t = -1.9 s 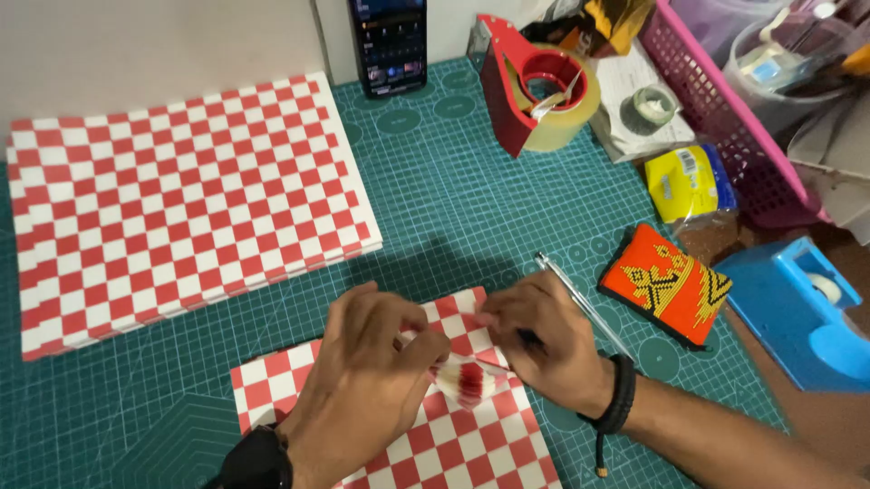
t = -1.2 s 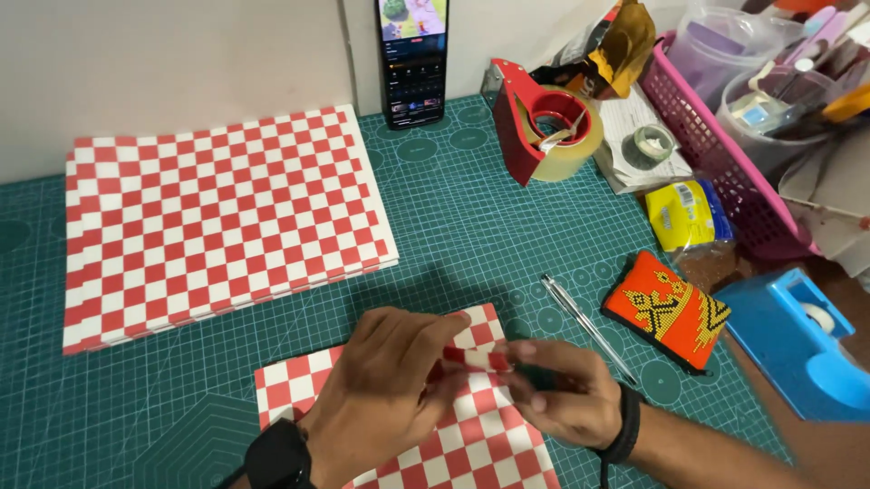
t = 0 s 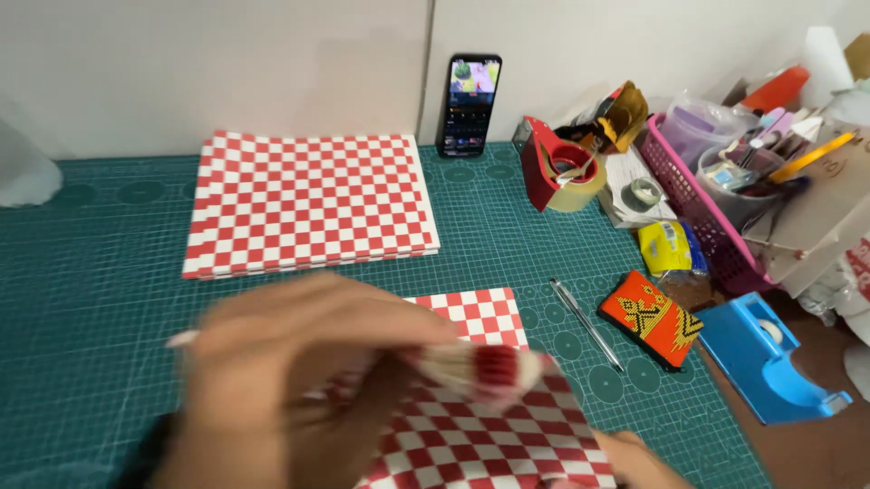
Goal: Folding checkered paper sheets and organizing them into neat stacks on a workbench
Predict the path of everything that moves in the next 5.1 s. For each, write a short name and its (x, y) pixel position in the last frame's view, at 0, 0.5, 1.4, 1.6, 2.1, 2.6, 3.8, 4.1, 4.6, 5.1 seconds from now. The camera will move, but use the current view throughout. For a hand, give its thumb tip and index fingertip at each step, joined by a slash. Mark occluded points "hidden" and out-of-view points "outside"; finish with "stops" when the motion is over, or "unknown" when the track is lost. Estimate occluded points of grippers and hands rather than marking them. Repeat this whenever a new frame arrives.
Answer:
bundle of red-and-white checkered paper sheets: (455, 435) (67, 483) (47, 472) (56, 436) (97, 436) stops
stack of red-and-white checkered paper sheets: (469, 323) (469, 323) (469, 323) (469, 323) (469, 323) (492, 297) (455, 264) stops
left hand: (432, 381)/(447, 345) outside outside outside (166, 268)/(171, 247) (486, 282)/(489, 276) (484, 296)/(477, 279) (468, 291)/(468, 302) (455, 302)/(465, 305) (465, 292)/(463, 308)
right hand: (554, 486)/(530, 437) (406, 485)/(376, 424) (517, 362)/(501, 350) (519, 360)/(507, 343) (517, 301)/(515, 287) (515, 308)/(517, 289) (515, 311)/(525, 302) (514, 303)/(531, 290) (517, 306)/(535, 292) (521, 299)/(535, 281)

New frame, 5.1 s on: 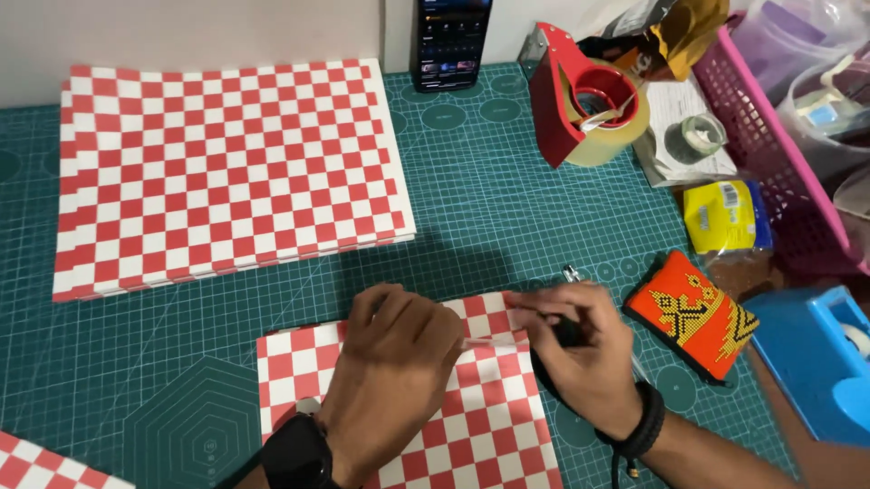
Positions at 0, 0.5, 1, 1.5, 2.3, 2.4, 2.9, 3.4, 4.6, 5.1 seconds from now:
left hand: (445, 323)/(443, 347) (423, 330)/(450, 351) (442, 340)/(462, 344) (456, 338)/(470, 345) (456, 335)/(463, 345) (457, 340)/(466, 344) (435, 332)/(454, 351) (445, 335)/(459, 354) (459, 343)/(461, 348) (461, 344)/(464, 347)
right hand: (523, 316)/(544, 297) (539, 319)/(557, 313) (520, 319)/(547, 304) (532, 315)/(557, 312) (524, 333)/(538, 336) (541, 332)/(569, 335) (538, 321)/(551, 310) (529, 319)/(541, 304) (525, 330)/(540, 322) (530, 338)/(544, 334)

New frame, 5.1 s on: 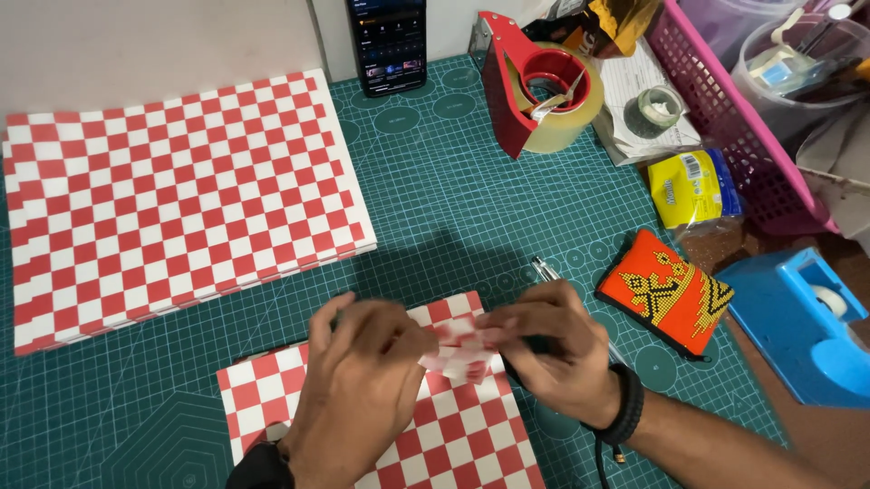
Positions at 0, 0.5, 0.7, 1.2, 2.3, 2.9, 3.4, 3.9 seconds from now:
right hand: (490, 337)/(503, 332) (505, 324)/(513, 332) (482, 315)/(498, 304) (486, 326)/(498, 319) (494, 327)/(516, 319) (479, 336)/(513, 320) (483, 335)/(518, 310) (481, 345)/(522, 320)

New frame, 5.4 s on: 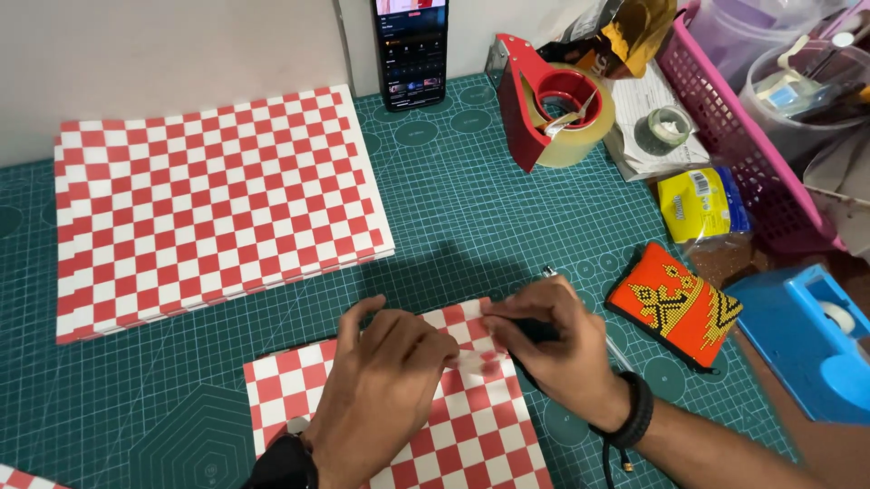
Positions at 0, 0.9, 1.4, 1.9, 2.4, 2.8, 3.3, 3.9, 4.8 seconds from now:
left hand: (440, 346)/(438, 361) (418, 347)/(442, 355) (423, 349)/(442, 359) (420, 344)/(436, 361) (423, 347)/(434, 359) (419, 348)/(440, 356) (425, 346)/(442, 353) (429, 354)/(437, 349) (439, 348)/(441, 354)
right hand: (491, 328)/(517, 309) (513, 333)/(529, 322) (488, 328)/(508, 313) (489, 330)/(512, 310) (500, 328)/(521, 318) (512, 334)/(537, 335) (508, 339)/(533, 337) (491, 327)/(503, 308) (488, 336)/(508, 323)

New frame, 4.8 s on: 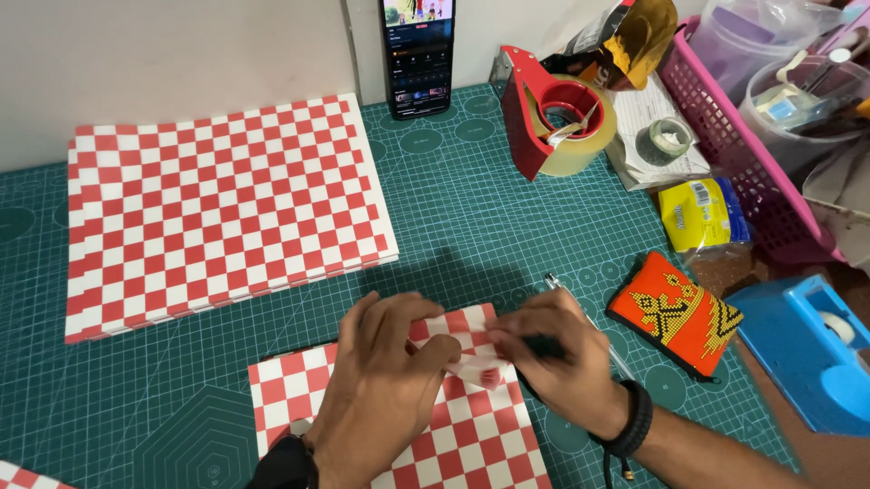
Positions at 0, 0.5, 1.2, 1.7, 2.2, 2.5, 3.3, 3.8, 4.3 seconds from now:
left hand: (442, 353)/(444, 359) (433, 351)/(446, 360) (434, 353)/(441, 351) (431, 354)/(444, 362) (422, 347)/(443, 361) (425, 344)/(440, 363) (442, 354)/(448, 351) stops
right hand: (491, 342)/(511, 328) (488, 338)/(509, 326) (496, 348)/(519, 337) (489, 334)/(508, 321) (510, 325)/(529, 319) (493, 332)/(514, 320) (499, 346)/(529, 346) (491, 335)/(506, 328) (491, 333)/(510, 326)

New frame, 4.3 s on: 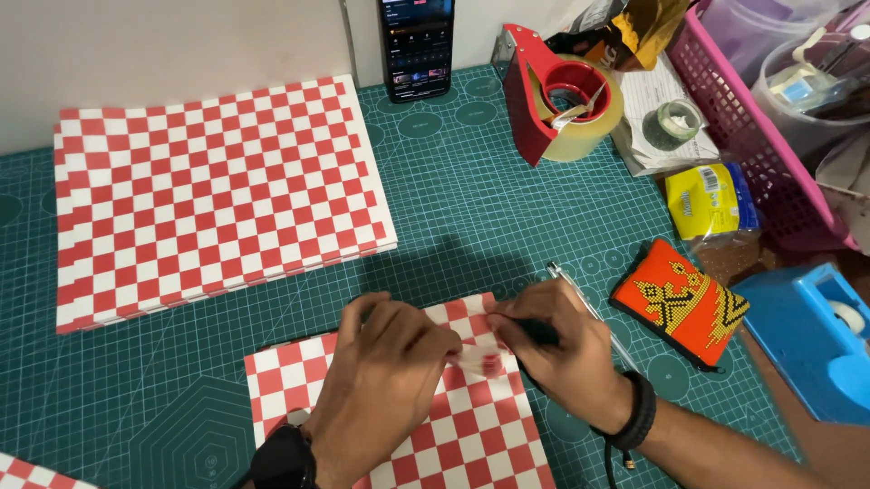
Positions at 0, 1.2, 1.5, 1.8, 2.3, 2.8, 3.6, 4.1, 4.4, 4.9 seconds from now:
right hand: (492, 322)/(512, 316) (495, 345)/(526, 337) (492, 323)/(513, 316) (499, 328)/(518, 313) (504, 321)/(521, 317) (496, 328)/(517, 314) (495, 321)/(516, 311) (491, 319)/(511, 309) (498, 345)/(527, 341) (494, 326)/(515, 309)

